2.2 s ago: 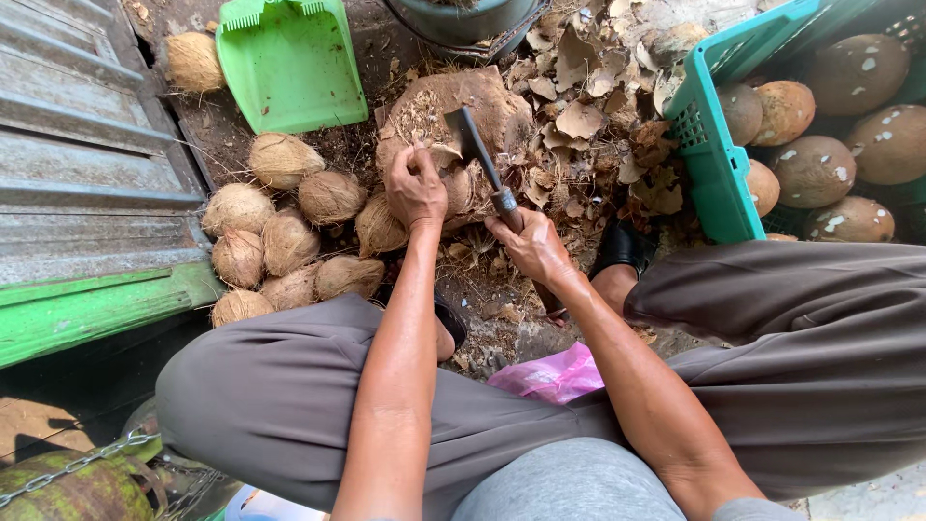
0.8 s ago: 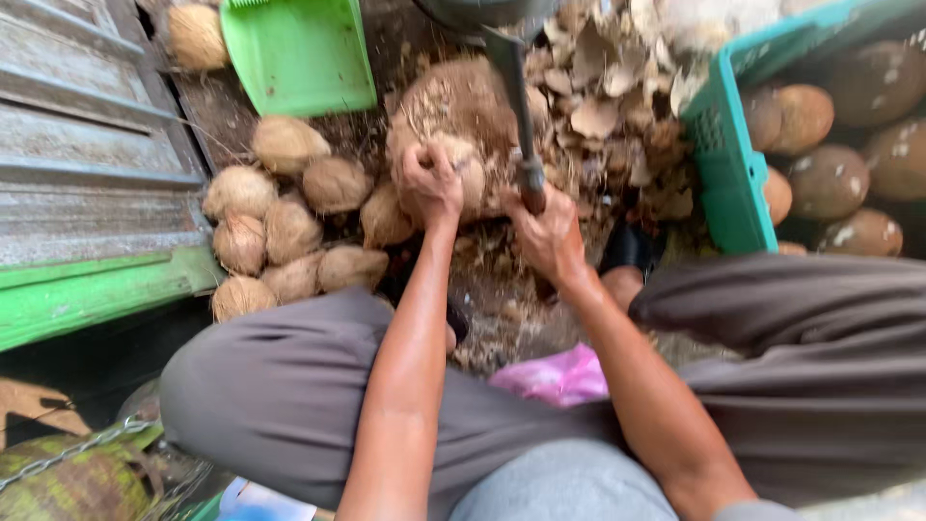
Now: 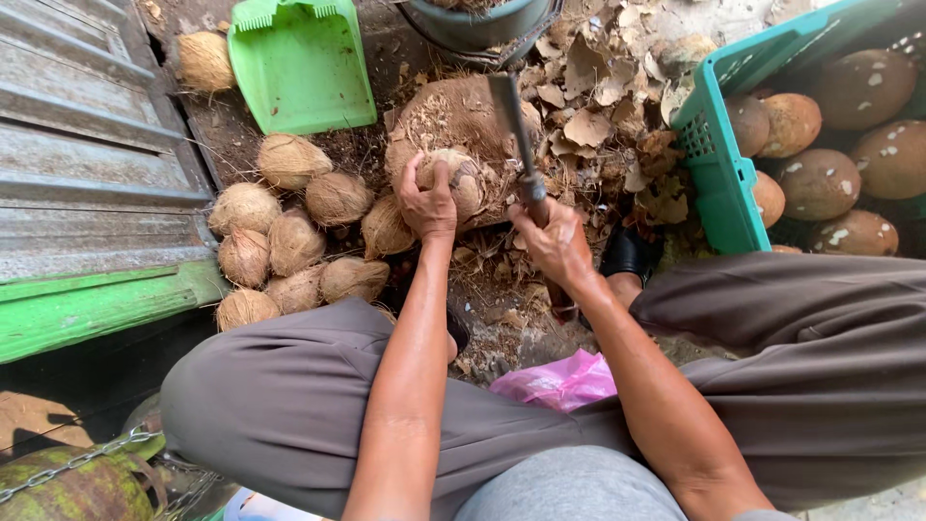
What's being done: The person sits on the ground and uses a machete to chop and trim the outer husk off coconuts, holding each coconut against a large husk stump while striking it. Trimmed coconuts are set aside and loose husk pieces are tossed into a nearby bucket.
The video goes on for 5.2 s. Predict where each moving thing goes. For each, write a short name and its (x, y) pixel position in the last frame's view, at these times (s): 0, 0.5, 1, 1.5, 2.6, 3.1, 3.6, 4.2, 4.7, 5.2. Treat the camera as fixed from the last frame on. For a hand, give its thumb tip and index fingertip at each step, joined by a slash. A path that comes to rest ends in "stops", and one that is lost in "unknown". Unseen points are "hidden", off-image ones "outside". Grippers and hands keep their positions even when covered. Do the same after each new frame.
machete with wooden handle: (531, 188) (512, 210) (529, 193) (531, 195) (516, 209) (516, 208) (519, 206) (508, 212) (495, 225) (493, 222)
left hand: (439, 160)/(423, 155) (439, 164)/(427, 161) (439, 168)/(426, 159) (443, 167)/(416, 160) (437, 173)/(417, 167) (439, 174)/(416, 167) (445, 170)/(416, 164) (423, 162)/(418, 164) (422, 169)/(412, 166) (421, 172)/(413, 171)
right hand: (513, 212)/(526, 231) (503, 224)/(514, 245) (507, 211)/(519, 231) (516, 227)/(532, 241) (500, 233)/(515, 248) (502, 236)/(510, 250) (504, 233)/(514, 248) (498, 226)/(509, 243) (487, 245)/(502, 260) (481, 238)/(504, 257)

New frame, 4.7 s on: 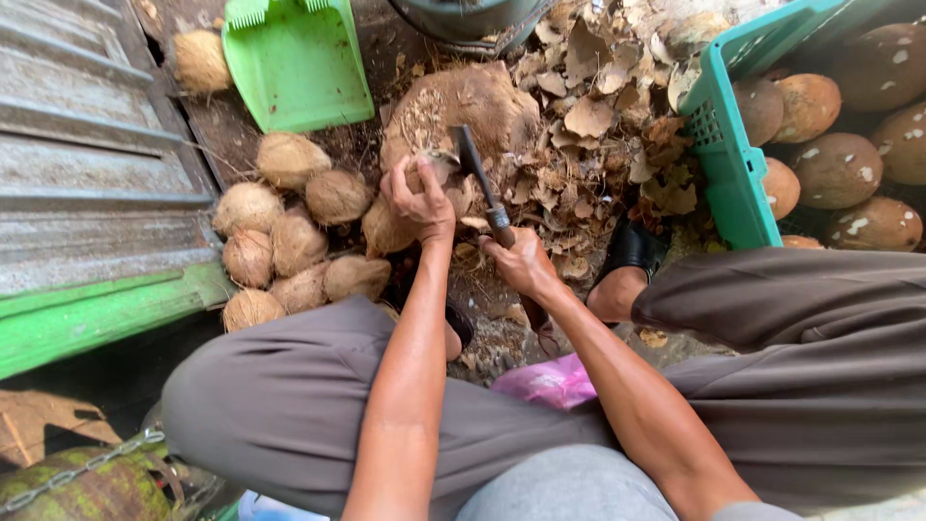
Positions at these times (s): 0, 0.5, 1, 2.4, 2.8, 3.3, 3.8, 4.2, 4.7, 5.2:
machete with wooden handle: (496, 217) (495, 213) (509, 212) (530, 181) (520, 188) (507, 199) (517, 203) (532, 214) (533, 175) (513, 198)
left hand: (421, 161)/(411, 158) (420, 164)/(412, 163) (426, 166)/(414, 158) (457, 159)/(404, 141) (445, 147)/(411, 158) (428, 142)/(417, 157) (446, 153)/(421, 156) (436, 156)/(416, 148) (430, 146)/(415, 150) (418, 138)/(425, 152)
right hand: (489, 237)/(505, 253) (483, 231)/(507, 250) (491, 234)/(510, 252) (509, 215)/(524, 226) (506, 216)/(518, 232) (493, 218)/(513, 238) (507, 234)/(528, 242) (517, 242)/(528, 245) (516, 203)/(522, 196) (498, 221)/(513, 232)

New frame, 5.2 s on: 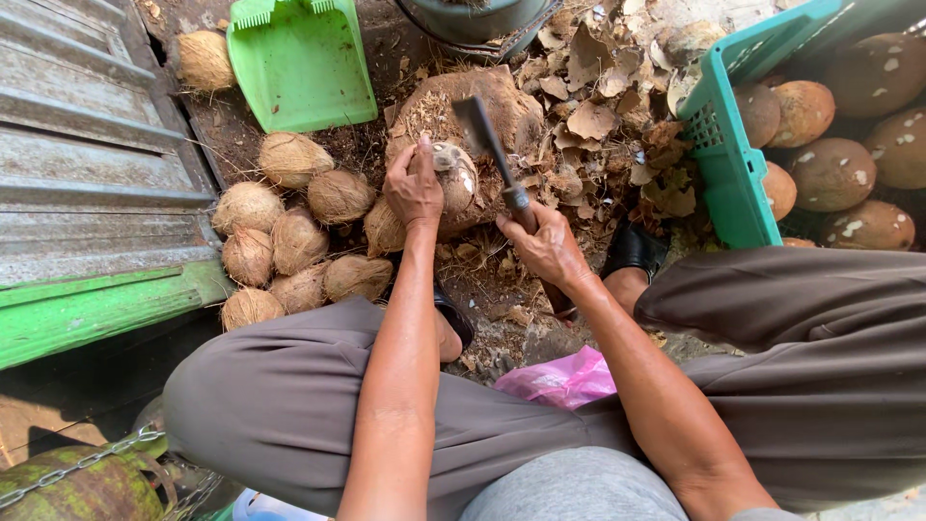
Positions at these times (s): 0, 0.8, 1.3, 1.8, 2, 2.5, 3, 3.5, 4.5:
machete with wooden handle: (515, 198) (495, 207) (508, 193) (505, 194) (500, 212) (525, 181) (501, 210) (513, 213) (514, 205)
left hand: (420, 138)/(426, 153) (418, 148)/(424, 157) (420, 148)/(426, 158) (420, 150)/(424, 162) (419, 151)/(421, 163) (420, 143)/(403, 146) (426, 143)/(419, 164) (420, 150)/(415, 164) (425, 146)/(432, 158)
right hand: (500, 221)/(515, 233) (483, 222)/(498, 241) (489, 215)/(510, 233) (484, 222)/(505, 241) (487, 236)/(498, 251) (503, 206)/(517, 222) (485, 235)/(504, 253) (497, 236)/(514, 249) (502, 228)/(518, 248)

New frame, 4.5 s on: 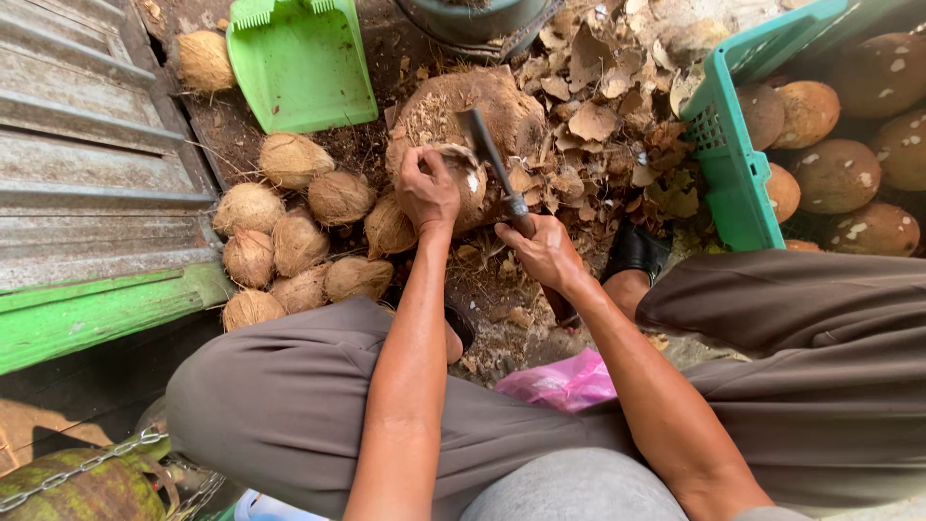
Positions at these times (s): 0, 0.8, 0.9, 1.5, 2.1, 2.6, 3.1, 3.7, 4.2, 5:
machete with wooden handle: (515, 205) (507, 206) (511, 201) (516, 204) (525, 196) (518, 191) (503, 198) (499, 214) (504, 219) (494, 205)
left hand: (426, 146)/(432, 158) (429, 148)/(436, 162) (430, 149)/(438, 162) (439, 154)/(419, 156) (426, 149)/(426, 158) (431, 154)/(428, 160) (456, 159)/(423, 148) (415, 156)/(403, 176) (417, 162)/(409, 174) (426, 156)/(411, 168)
right hand: (503, 229)/(519, 249) (496, 227)/(518, 248) (496, 216)/(518, 239) (500, 228)/(517, 244) (496, 213)/(513, 237) (494, 209)/(512, 233) (491, 225)/(507, 241) (483, 232)/(498, 251) (488, 238)/(509, 253) (485, 220)/(507, 240)

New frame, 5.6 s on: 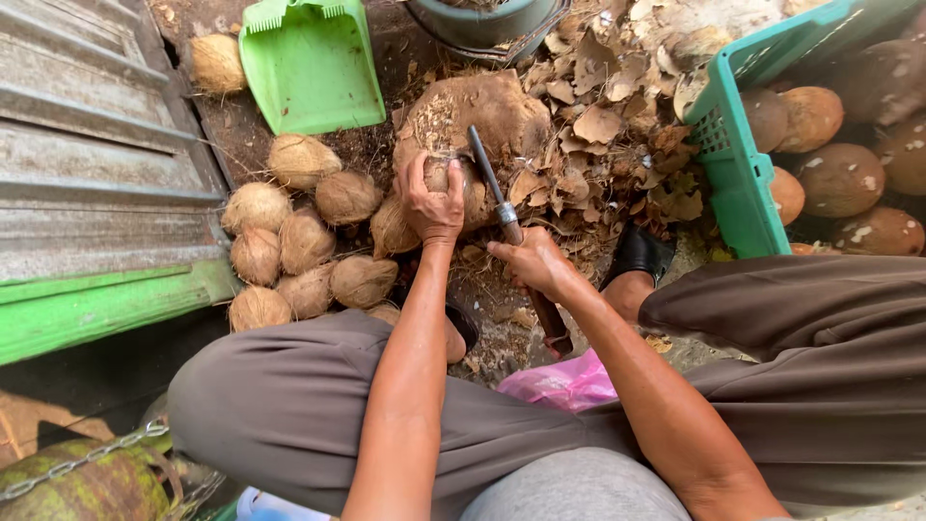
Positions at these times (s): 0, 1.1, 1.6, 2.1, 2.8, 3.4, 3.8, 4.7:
machete with wooden handle: (506, 213) (515, 209) (521, 195) (525, 199) (510, 219) (532, 190) (541, 207) (542, 194)
left hand: (454, 161)/(429, 150) (433, 160)/(422, 156) (433, 162)/(418, 159) (434, 165)/(419, 158) (455, 165)/(409, 150) (444, 161)/(428, 167) (430, 167)/(430, 168) (438, 161)/(434, 171)
right hand: (495, 248)/(515, 259) (496, 224)/(511, 244) (497, 214)/(515, 238) (499, 212)/(513, 237) (496, 242)/(512, 256) (515, 213)/(530, 231) (514, 232)/(528, 251) (512, 224)/(525, 238)

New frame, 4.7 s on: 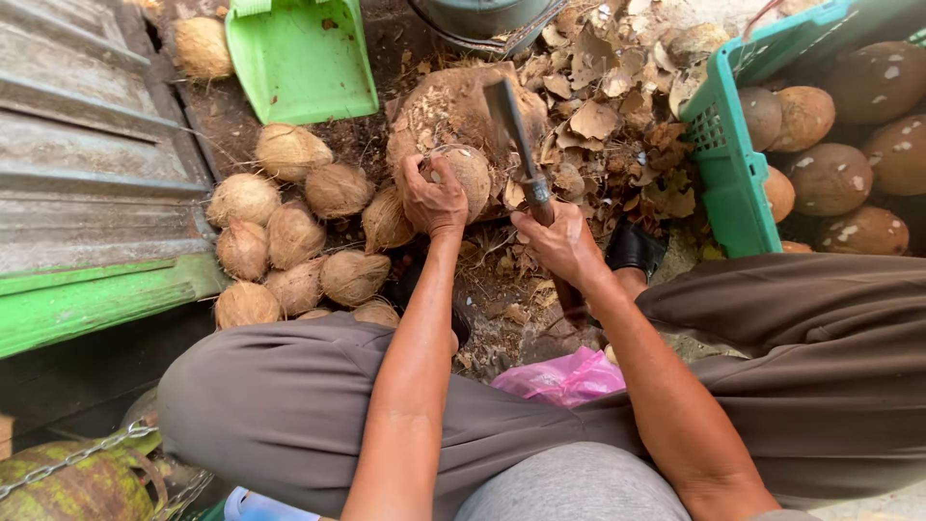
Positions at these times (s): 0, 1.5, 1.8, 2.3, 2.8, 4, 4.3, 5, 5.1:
machete with wooden handle: (535, 190) (501, 223) (538, 188) (505, 211) (527, 184) (511, 215) (520, 194) (522, 193) (528, 189)
left hand: (430, 155)/(426, 165) (428, 158)/(414, 161) (426, 155)/(424, 157) (428, 153)/(430, 162) (430, 152)/(431, 160) (432, 153)/(431, 160) (468, 169)/(413, 150) (434, 158)/(430, 157) (436, 159)/(430, 157)
right hand: (505, 220)/(518, 234) (491, 238)/(502, 255) (515, 214)/(523, 226) (489, 227)/(511, 246) (503, 210)/(520, 235) (498, 231)/(512, 245) (503, 219)/(518, 219) (500, 213)/(514, 230) (504, 204)/(517, 223)

